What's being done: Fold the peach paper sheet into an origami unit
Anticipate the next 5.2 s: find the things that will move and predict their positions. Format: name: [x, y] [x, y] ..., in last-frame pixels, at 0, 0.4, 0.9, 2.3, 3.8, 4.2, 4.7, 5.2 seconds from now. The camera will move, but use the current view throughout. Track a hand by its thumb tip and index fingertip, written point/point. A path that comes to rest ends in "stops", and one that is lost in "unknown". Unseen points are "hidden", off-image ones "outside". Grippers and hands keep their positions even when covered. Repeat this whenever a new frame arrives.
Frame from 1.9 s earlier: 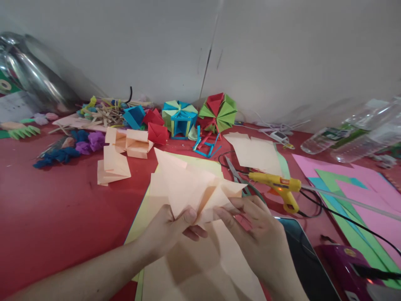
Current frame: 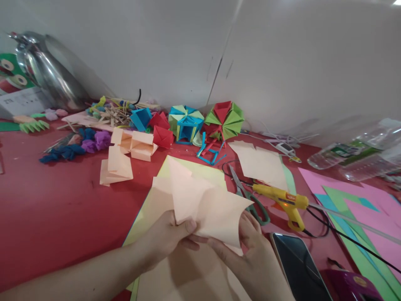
partly folded peach paper: [206, 207] [204, 206] [204, 208] [203, 198] stops
left hand: [203, 218]/[210, 219] [202, 221]/[210, 224] [205, 234]/[211, 239] [203, 222]/[200, 235] [196, 218]/[193, 224] [196, 218]/[192, 230] [197, 218]/[193, 235] [197, 220]/[193, 236]
right hand: [210, 233]/[215, 224] [210, 231]/[212, 228] [213, 231]/[221, 236] [234, 219]/[229, 206] [200, 237]/[200, 229] [199, 236]/[200, 234] [204, 232]/[203, 236] [203, 237]/[206, 237]

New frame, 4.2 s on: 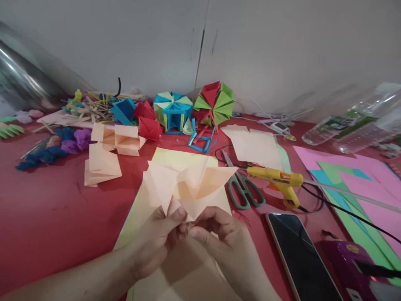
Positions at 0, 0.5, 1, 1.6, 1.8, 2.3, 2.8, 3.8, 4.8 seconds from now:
partly folded peach paper: [190, 187] [189, 187] [190, 188] [190, 188] [191, 187] [188, 185] [198, 192] [188, 188] [187, 192]
left hand: [187, 209]/[185, 221] [187, 209]/[185, 226] [188, 210]/[186, 227] [190, 214]/[187, 231] [189, 209]/[185, 229] [193, 205]/[190, 220] [193, 212]/[193, 213] [197, 219]/[198, 208] [191, 206]/[191, 218]
right hand: [190, 227]/[193, 224] [195, 222]/[195, 226] [194, 228]/[197, 228] [198, 220]/[205, 226] [195, 222]/[198, 228] [211, 222]/[214, 210] [203, 225]/[205, 225] [213, 215]/[212, 214] [214, 211]/[212, 214]

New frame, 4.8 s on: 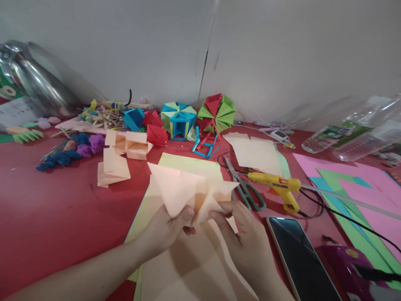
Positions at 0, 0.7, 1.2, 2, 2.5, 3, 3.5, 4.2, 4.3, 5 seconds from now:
partly folded peach paper: [192, 193] [191, 197] [191, 197] [195, 190] [190, 228] [196, 231] [195, 235] [195, 240] [196, 241] [189, 227]
left hand: [196, 205]/[196, 218] [201, 225]/[194, 236] [198, 217]/[194, 232] [173, 186]/[172, 164] [193, 201]/[186, 213] [193, 212]/[183, 225] [195, 212]/[187, 226] [200, 222]/[193, 226] [199, 221]/[195, 224] [185, 193]/[179, 195]
right hand: [217, 211]/[215, 213] [218, 204]/[217, 206] [220, 207]/[217, 189] [220, 211]/[213, 198] [204, 220]/[203, 200] [226, 215]/[217, 204] [219, 217]/[210, 208] [209, 221]/[206, 212] [210, 222]/[207, 212] [207, 224]/[207, 199]

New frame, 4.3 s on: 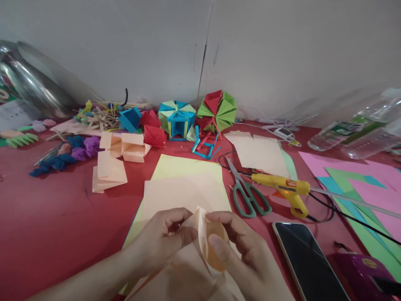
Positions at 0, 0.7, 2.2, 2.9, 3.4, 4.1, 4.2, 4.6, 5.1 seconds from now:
partly folded peach paper: [195, 255] [188, 239] [198, 247] [191, 252] [185, 252] [186, 244] [189, 245] [194, 249] [199, 268]
left hand: [199, 231]/[195, 235] [183, 201]/[177, 202] [194, 219]/[199, 216] [189, 213]/[190, 217] [188, 211]/[178, 194] [189, 214]/[185, 197] [191, 216]/[187, 201] [193, 224]/[190, 186] [196, 252]/[202, 199]
right hand: [210, 234]/[208, 221] [208, 235]/[207, 206] [225, 231]/[218, 198] [226, 230]/[212, 200] [221, 231]/[196, 222] [195, 248]/[186, 224] [192, 255]/[187, 236] [210, 255]/[208, 201] [204, 249]/[198, 226]

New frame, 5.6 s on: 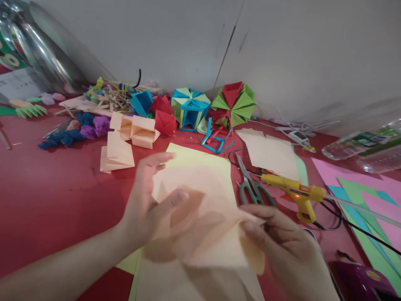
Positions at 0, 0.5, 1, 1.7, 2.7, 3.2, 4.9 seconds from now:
partly folded peach paper: [207, 219] [215, 206] [213, 210] [212, 216] [216, 214] [211, 218] [203, 190]
left hand: [187, 192]/[172, 158] [202, 199]/[191, 219] [207, 228]/[195, 239] [210, 234]/[197, 247] [210, 230]/[217, 253] [210, 246]/[214, 256] [194, 192]/[194, 215]
right hand: [241, 220]/[239, 211] [251, 219]/[251, 197] [242, 225]/[231, 233] [241, 225]/[225, 228] [240, 221]/[237, 228] [238, 222]/[229, 218] [244, 215]/[253, 191]

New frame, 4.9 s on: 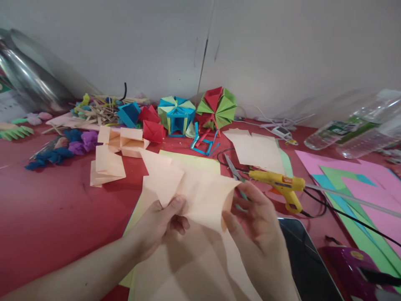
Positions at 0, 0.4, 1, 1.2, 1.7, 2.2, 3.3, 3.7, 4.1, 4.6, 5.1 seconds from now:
partly folded peach paper: [191, 192] [191, 193] [193, 195] [186, 187] [194, 199] [200, 202] [200, 208] [203, 204] [197, 201] [195, 194] [188, 185]
right hand: [229, 211]/[237, 188] [198, 230]/[199, 217] [204, 222]/[205, 213] [224, 210]/[223, 200] [243, 207]/[246, 185] [240, 214]/[239, 187] [225, 216]/[230, 206] [231, 215]/[238, 189] [230, 220]/[232, 212] [226, 209]/[226, 196] [225, 207]/[220, 198]

